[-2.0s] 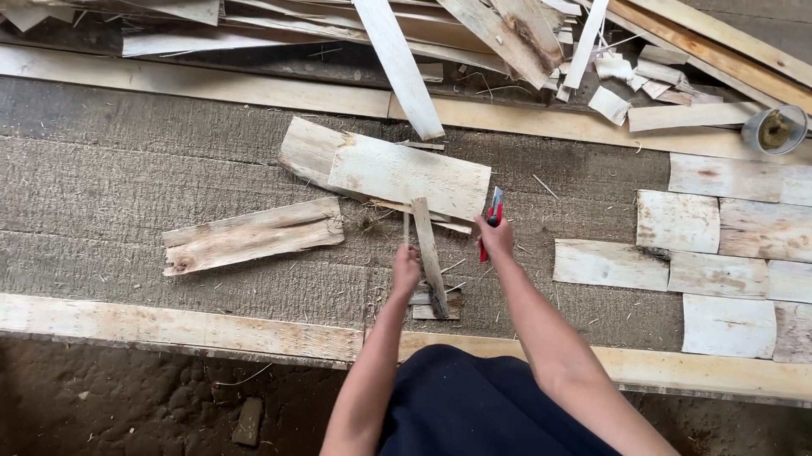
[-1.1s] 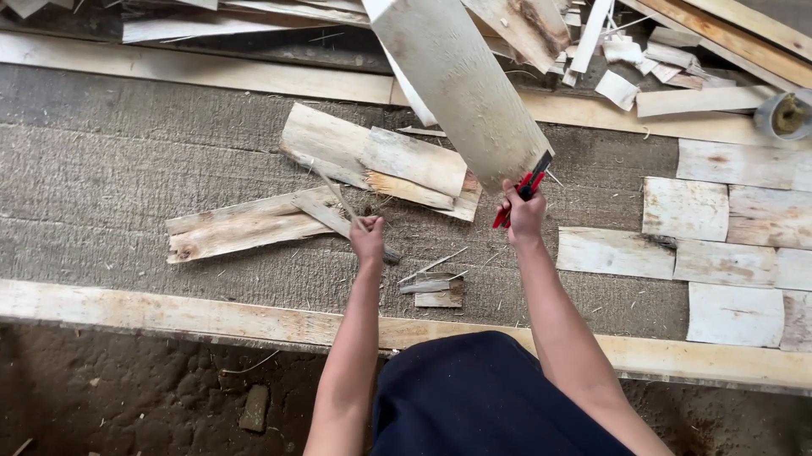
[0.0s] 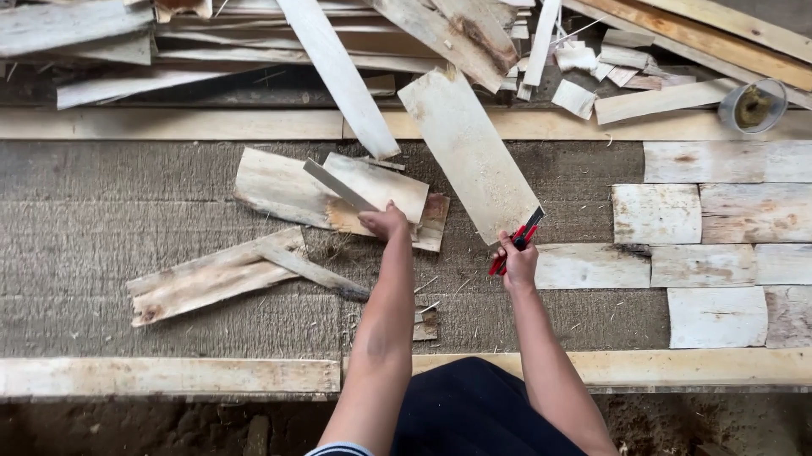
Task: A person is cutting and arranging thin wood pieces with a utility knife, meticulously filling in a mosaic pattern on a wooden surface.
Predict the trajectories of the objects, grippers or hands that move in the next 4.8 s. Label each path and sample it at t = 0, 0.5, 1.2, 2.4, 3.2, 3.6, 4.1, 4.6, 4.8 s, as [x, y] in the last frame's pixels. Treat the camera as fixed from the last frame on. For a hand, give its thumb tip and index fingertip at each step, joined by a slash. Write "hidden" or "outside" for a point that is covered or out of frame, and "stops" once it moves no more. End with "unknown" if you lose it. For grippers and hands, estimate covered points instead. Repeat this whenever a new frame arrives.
red utility knife: [518, 241] [505, 248] [511, 263] [501, 264] [487, 266] [486, 297] [522, 309] [532, 293] [526, 294]
wide pale veneer sheet: [469, 155] [458, 160] [464, 177] [416, 201] [404, 203] [394, 231] [430, 297] [428, 294] [416, 282]
narrow pale wooden straightedge: [343, 189] [274, 255] [314, 223] [333, 224] [307, 242] [307, 239] [412, 231] [441, 234] [427, 208]
short whitish veneer piece: [377, 187] [287, 212] [214, 203] stops
left hand: [392, 204]/[365, 213] [307, 248]/[299, 246] [365, 234]/[352, 243] [371, 220]/[361, 232] [322, 230]/[330, 230] [371, 242]/[362, 261] [407, 285]/[397, 288] [418, 282]/[411, 274] [412, 248]/[401, 248]
right hand: [499, 230]/[508, 237] [489, 238]/[496, 244] [495, 250]/[504, 257] [478, 260]/[489, 265] [463, 265]/[476, 269] [456, 301]/[469, 300] [504, 299]/[502, 292] [509, 286]/[514, 289] [505, 285]/[512, 285]

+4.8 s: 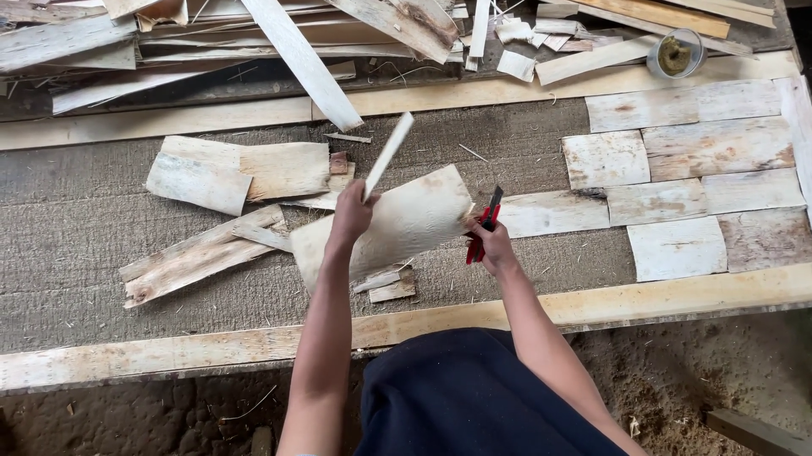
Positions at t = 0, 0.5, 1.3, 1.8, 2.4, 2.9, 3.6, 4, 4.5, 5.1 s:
red utility knife: [485, 224] [476, 219] [459, 243] [456, 247] [460, 245] [461, 240] [462, 239] [463, 243] stops
wide pale veneer sheet: [384, 225] [392, 205] [386, 210] stops
narrow pale wooden straightedge: [387, 157] [380, 194] [425, 207] [434, 211] [440, 209] [439, 204] [436, 205] [437, 210] [438, 211] [440, 216]
left hand: [378, 197]/[368, 197] [398, 206]/[377, 202] [430, 223]/[424, 217] [433, 227]/[424, 212] [435, 226]/[433, 197] [442, 211]/[433, 200] [437, 214]/[424, 194] [441, 226]/[438, 194] stops
right hand: [464, 217]/[472, 219] [459, 215]/[467, 216] [436, 239]/[442, 240] [440, 249]/[443, 245] [444, 248]/[447, 245] [444, 242]/[448, 241] [444, 242]/[449, 236] [448, 249]/[450, 244] [448, 246]/[450, 245] [450, 253]/[450, 253]

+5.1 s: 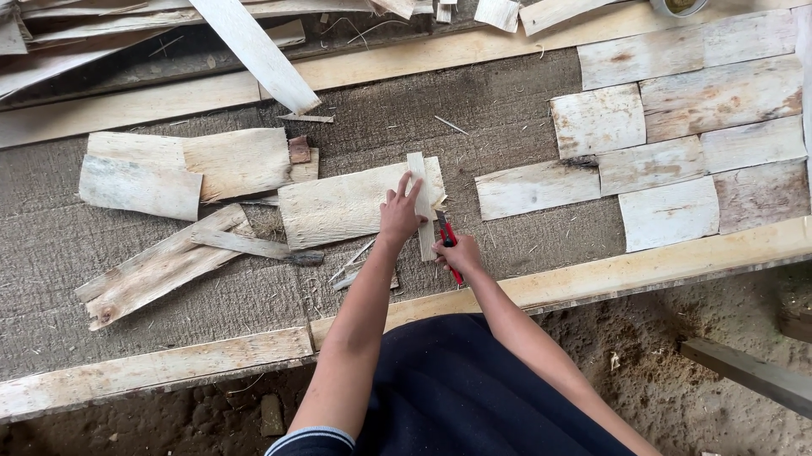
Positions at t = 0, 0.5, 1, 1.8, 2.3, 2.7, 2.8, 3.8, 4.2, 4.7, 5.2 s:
red utility knife: [448, 243] [453, 247] [451, 245] [436, 178] [428, 175] [436, 224] [438, 231] [427, 173] [428, 189] [440, 240] [429, 178]
right hand: [435, 248]/[436, 247] [438, 248]/[437, 247] [436, 247]/[438, 248] [428, 197]/[436, 194] [420, 193]/[431, 191] [430, 243]/[439, 237] [433, 251]/[443, 246] [418, 191]/[431, 192] [417, 208]/[429, 207] [434, 254]/[443, 256] [422, 194]/[431, 196]

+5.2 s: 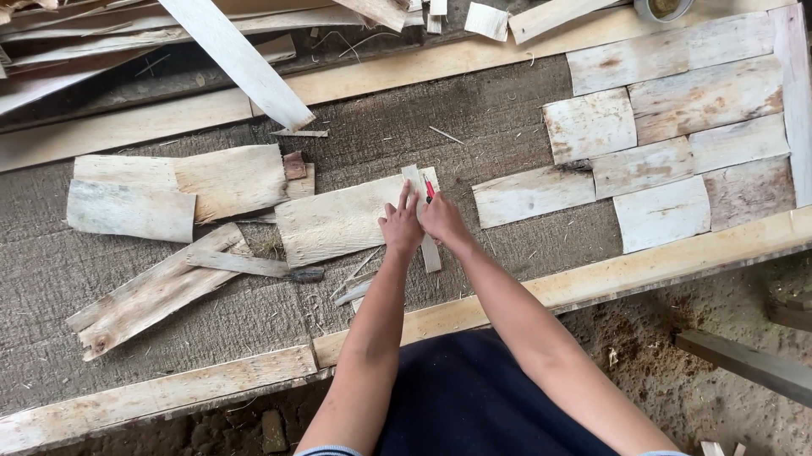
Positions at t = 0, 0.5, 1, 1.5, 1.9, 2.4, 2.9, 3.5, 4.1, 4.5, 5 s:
red utility knife: [430, 191] [426, 185] [432, 218] [442, 254] [444, 232] [472, 229] [450, 224] [424, 285] stops
wide pale veneer sheet: [355, 217] [355, 217] [355, 217] [355, 217] [355, 217] [362, 214] [341, 215] [327, 280] [372, 303] [362, 303] [391, 292]
narrow pale wooden straightedge: [421, 219] [421, 219] [421, 219] [421, 219] [423, 211] [462, 202] [436, 193] [334, 212] stops
left hand: [421, 226]/[417, 194] [424, 228]/[417, 193] [423, 228]/[415, 193] [426, 230]/[417, 190] [416, 215]/[400, 180] [406, 214]/[391, 175] [361, 179]/[354, 183] [366, 228]/[352, 246] [400, 243]/[398, 261] [387, 230]/[387, 246] [406, 225]/[408, 240]
right hand: [424, 207]/[432, 208] [415, 202]/[427, 203] [423, 238]/[432, 237] [438, 273]/[446, 270] [431, 255]/[449, 244] [455, 249]/[471, 245] [429, 251]/[444, 243] [424, 224]/[413, 238] [447, 236]/[442, 273] [461, 256]/[467, 274] [478, 236]/[482, 265]

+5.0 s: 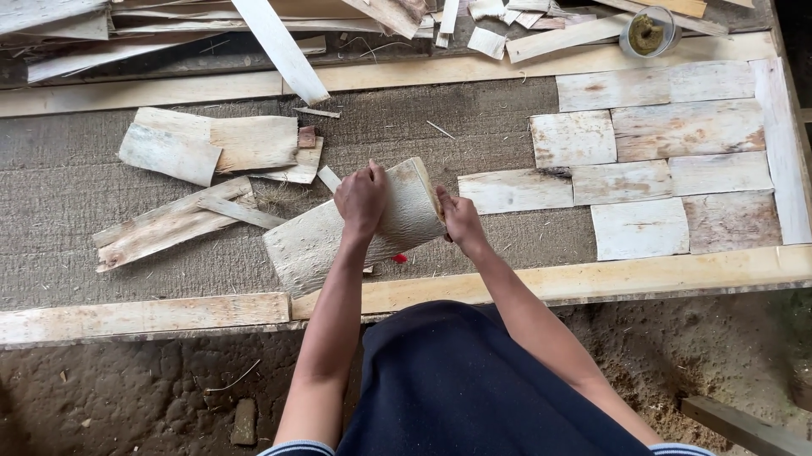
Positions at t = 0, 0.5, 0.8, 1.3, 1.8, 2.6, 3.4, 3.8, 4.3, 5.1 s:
red utility knife: [400, 258] [400, 258] [400, 258] [400, 258] [400, 258] [400, 258] [400, 258] [400, 258] [400, 258] [387, 223]
wide pale veneer sheet: [355, 228] [353, 230] [344, 236] [339, 238] [367, 230] [342, 244] [336, 243] [334, 241] [303, 279] [292, 237]
small veneer offcut strip: hidden hidden hidden [436, 192] [439, 214] [472, 183] [432, 200] [456, 185] [391, 160] [297, 152]
left hand: [375, 165]/[378, 187] [382, 167]/[382, 190] [383, 175]/[379, 198] [376, 174]/[375, 195] [378, 171]/[382, 193] [346, 176]/[347, 194] [344, 175]/[348, 196] [357, 179]/[357, 198] [322, 215]/[324, 233] [312, 175]/[313, 197]
right hand: [438, 189]/[441, 220] [428, 194]/[431, 206] [419, 204]/[439, 212] [432, 197]/[437, 213] [434, 204]/[426, 209] [450, 197]/[454, 186] [418, 213]/[423, 212] [431, 202]/[436, 202] [389, 182]/[393, 191] [390, 233]/[392, 233]

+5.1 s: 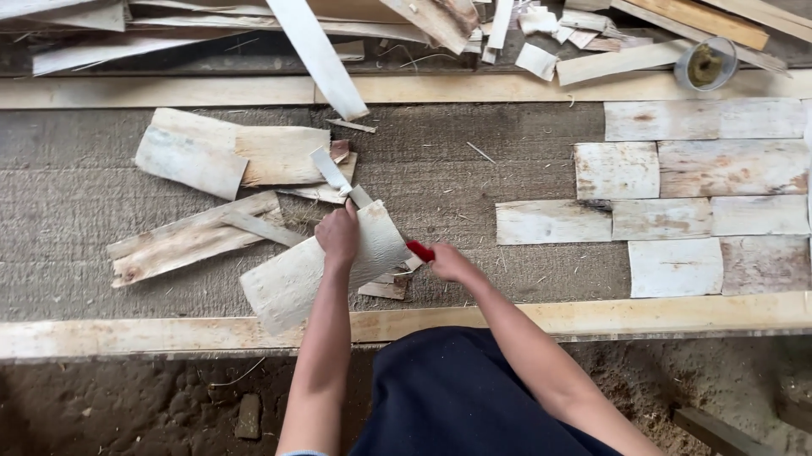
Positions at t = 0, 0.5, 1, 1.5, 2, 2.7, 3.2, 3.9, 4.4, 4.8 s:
red utility knife: [420, 251] [472, 208] [445, 190] [441, 196] [449, 221] [487, 259] [503, 236] [457, 241] [424, 217] [423, 220]
wide pale veneer sheet: [325, 266] [378, 224] [376, 223] [376, 223] [376, 223] [374, 223] [410, 260] [341, 228] stops
left hand: [351, 204]/[348, 225] [420, 177]/[412, 175] [429, 218]/[422, 187] [429, 220]/[423, 188] [428, 218]/[422, 187] [414, 185]/[413, 182] [424, 201]/[421, 194] [403, 223]/[401, 199] [384, 235]/[396, 211] [387, 235]/[396, 210]
right hand: [429, 269]/[429, 266] [464, 218]/[472, 218] [448, 198]/[452, 202] [444, 208]/[447, 211] [451, 239]/[452, 243] [484, 249]/[484, 250] [486, 239]/[484, 237] [447, 265]/[451, 267] [419, 237]/[426, 232] [416, 238]/[423, 232]

